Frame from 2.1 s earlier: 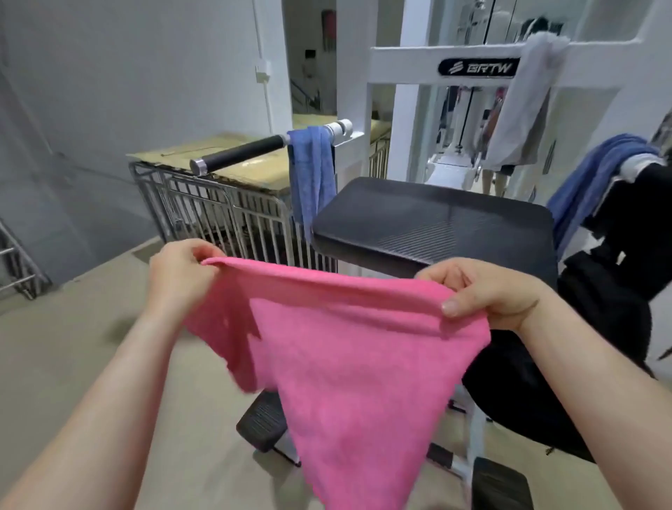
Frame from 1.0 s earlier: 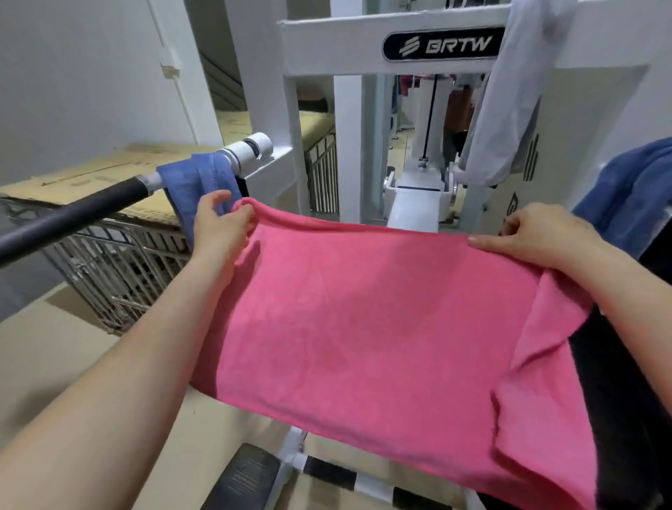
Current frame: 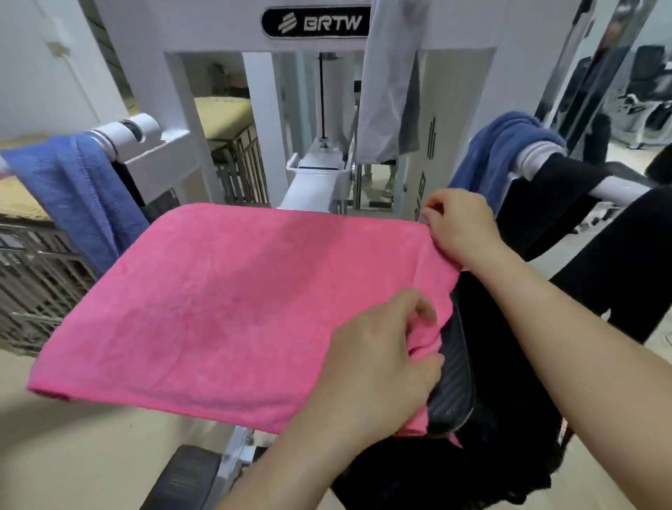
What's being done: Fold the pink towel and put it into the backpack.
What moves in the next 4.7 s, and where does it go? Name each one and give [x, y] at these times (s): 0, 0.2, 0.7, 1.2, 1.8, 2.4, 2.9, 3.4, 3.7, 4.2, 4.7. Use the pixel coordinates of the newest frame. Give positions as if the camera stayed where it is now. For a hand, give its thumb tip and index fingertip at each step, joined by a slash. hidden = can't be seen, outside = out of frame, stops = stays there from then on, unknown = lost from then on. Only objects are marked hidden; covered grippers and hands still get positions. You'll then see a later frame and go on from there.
pink towel: [257, 310] [284, 314] [313, 320] [226, 320] [219, 330] [206, 293] [209, 307] [221, 196] [198, 98] [257, 221] [257, 309]
left hand: [436, 348]/[438, 315] [489, 351]/[501, 332] [468, 316]/[496, 273] [94, 299]/[95, 270] [137, 246]/[141, 240] [138, 200]/[139, 206] [172, 205]/[177, 226] [120, 117]/[123, 119] [94, 95]/[102, 86] [152, 264]/[176, 250] [228, 391]/[241, 385]
right hand: [426, 204]/[426, 212] [419, 226]/[428, 236] [432, 161]/[430, 173] [216, 175]/[202, 158] [188, 220]/[189, 212] [194, 224]/[216, 225] [268, 224]/[288, 225] [272, 92]/[281, 99] [304, 45]/[308, 38] [378, 242]/[372, 234] [437, 266]/[424, 247]

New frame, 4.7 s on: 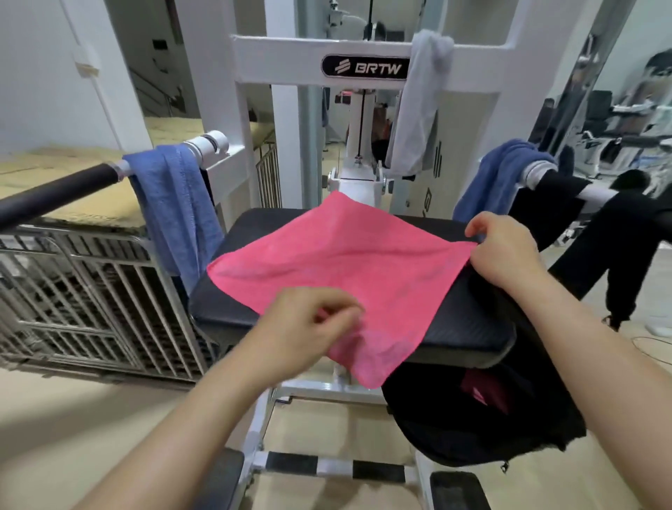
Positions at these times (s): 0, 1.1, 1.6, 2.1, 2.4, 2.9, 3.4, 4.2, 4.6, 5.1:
pink towel: [352, 273] [349, 290] [344, 286] [337, 276] [323, 278] [262, 108] [312, 241] [279, 252] [274, 265] [283, 258]
left hand: [359, 317]/[366, 314] [282, 255]/[278, 255] [254, 237]/[242, 251] [206, 242]/[208, 243] [178, 250]/[185, 250] [140, 109]/[161, 67] [335, 304]/[339, 298] [205, 274]/[214, 269] [202, 279]/[218, 282] [230, 277]/[200, 292]
right hand: [478, 245]/[466, 232] [305, 223]/[291, 231] [302, 215]/[309, 218] [324, 223]/[312, 213] [310, 194]/[321, 188] [346, 88]/[345, 73] [405, 208]/[389, 213] [295, 176]/[294, 182] [297, 194]/[295, 195] [279, 196]/[289, 199]

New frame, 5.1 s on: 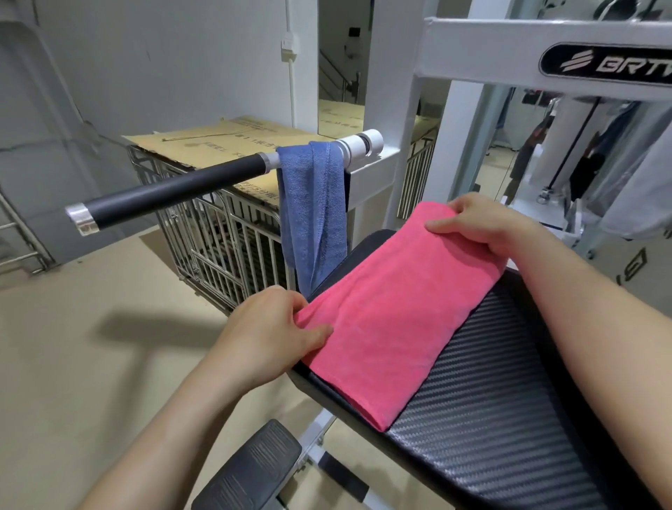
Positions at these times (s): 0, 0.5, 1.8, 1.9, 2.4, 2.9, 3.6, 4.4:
pink towel: [401, 310] [457, 306] [436, 356] [434, 363] [456, 367] [491, 376] [468, 398] outside
left hand: [331, 320]/[295, 326] [361, 218]/[340, 193] [354, 396]/[401, 385] [350, 397]/[382, 398] [474, 292]/[483, 294] [498, 296]/[473, 293] [480, 321]/[486, 307] outside
right hand: [421, 226]/[432, 231] [571, 294]/[576, 266] [379, 432]/[388, 360] [395, 430]/[385, 366] [542, 385]/[560, 347] [584, 371]/[592, 374] [539, 375]/[544, 334] outside

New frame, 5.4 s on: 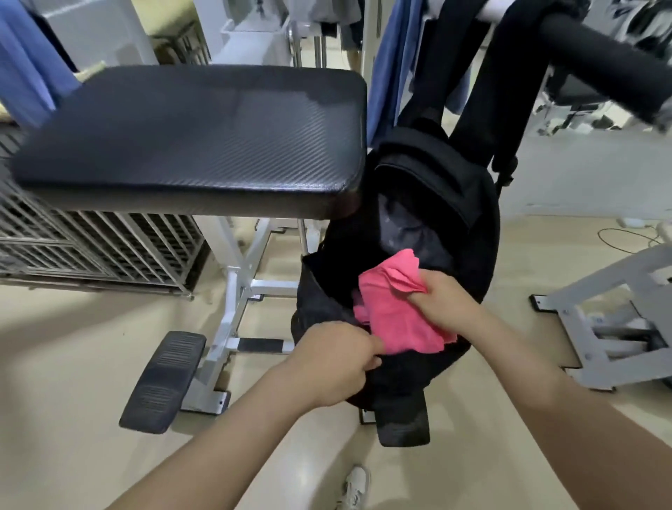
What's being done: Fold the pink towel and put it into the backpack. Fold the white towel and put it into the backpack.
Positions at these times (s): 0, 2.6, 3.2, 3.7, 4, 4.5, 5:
pink towel: [397, 305] [431, 209] hidden hidden hidden hidden hidden
white towel: [326, 13] [326, 13] [326, 13] outside outside outside hidden
black backpack: [404, 258] [425, 226] stops
left hand: [379, 350]/[374, 355] [407, 235]/[425, 244] [287, 35]/[305, 12] [295, 12]/outside outside outside outside
right hand: [401, 287]/[394, 294] [383, 78]/[361, 87] [309, 24]/[323, 6] outside outside [164, 10]/[176, 37] outside

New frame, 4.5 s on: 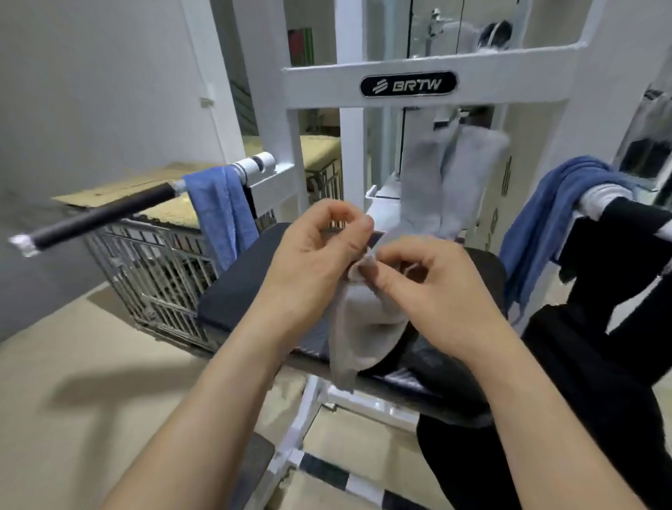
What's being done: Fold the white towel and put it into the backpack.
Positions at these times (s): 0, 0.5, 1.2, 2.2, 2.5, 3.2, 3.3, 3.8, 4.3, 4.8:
white towel: [420, 216] [187, 436] outside [309, 344] [319, 313] [336, 297] [328, 299] [318, 282] [287, 313] [217, 347]
left hand: [375, 221]/[372, 231] [113, 432]/[78, 395] outside [170, 246]/[189, 255] [227, 200]/[254, 204] [319, 221]/[330, 209] [308, 250]/[319, 241] [225, 301]/[219, 300] [224, 392]/[227, 379] [127, 476]/[173, 429]
right hand: [358, 260]/[361, 278] [105, 351]/[120, 430] outside [398, 198]/[401, 241] [385, 197]/[395, 226] [360, 216]/[365, 188] [323, 242]/[326, 221] [268, 325]/[280, 312] [196, 438]/[211, 354] [207, 479]/[202, 453]

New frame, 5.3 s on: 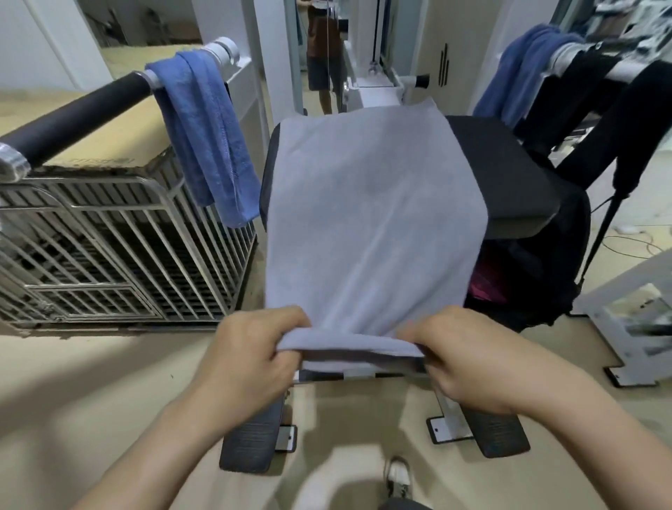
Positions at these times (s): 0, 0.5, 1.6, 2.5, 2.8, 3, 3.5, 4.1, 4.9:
white towel: [373, 231] [375, 207] [362, 176] [338, 56] [353, 43] [377, 101] [416, 187] [424, 205] [401, 192]
left hand: [285, 348]/[305, 339] [293, 191]/[278, 218] [304, 113]/[303, 118] outside outside [315, 107]/[326, 111] [536, 229]/[525, 237] [394, 106]/[386, 96] [365, 87]/[339, 91]
right hand: [424, 356]/[416, 364] [452, 220]/[446, 225] [428, 113]/[437, 119] outside outside [460, 100]/[455, 95] [473, 130]/[472, 107] [455, 107]/[443, 114] [453, 100]/[449, 105]

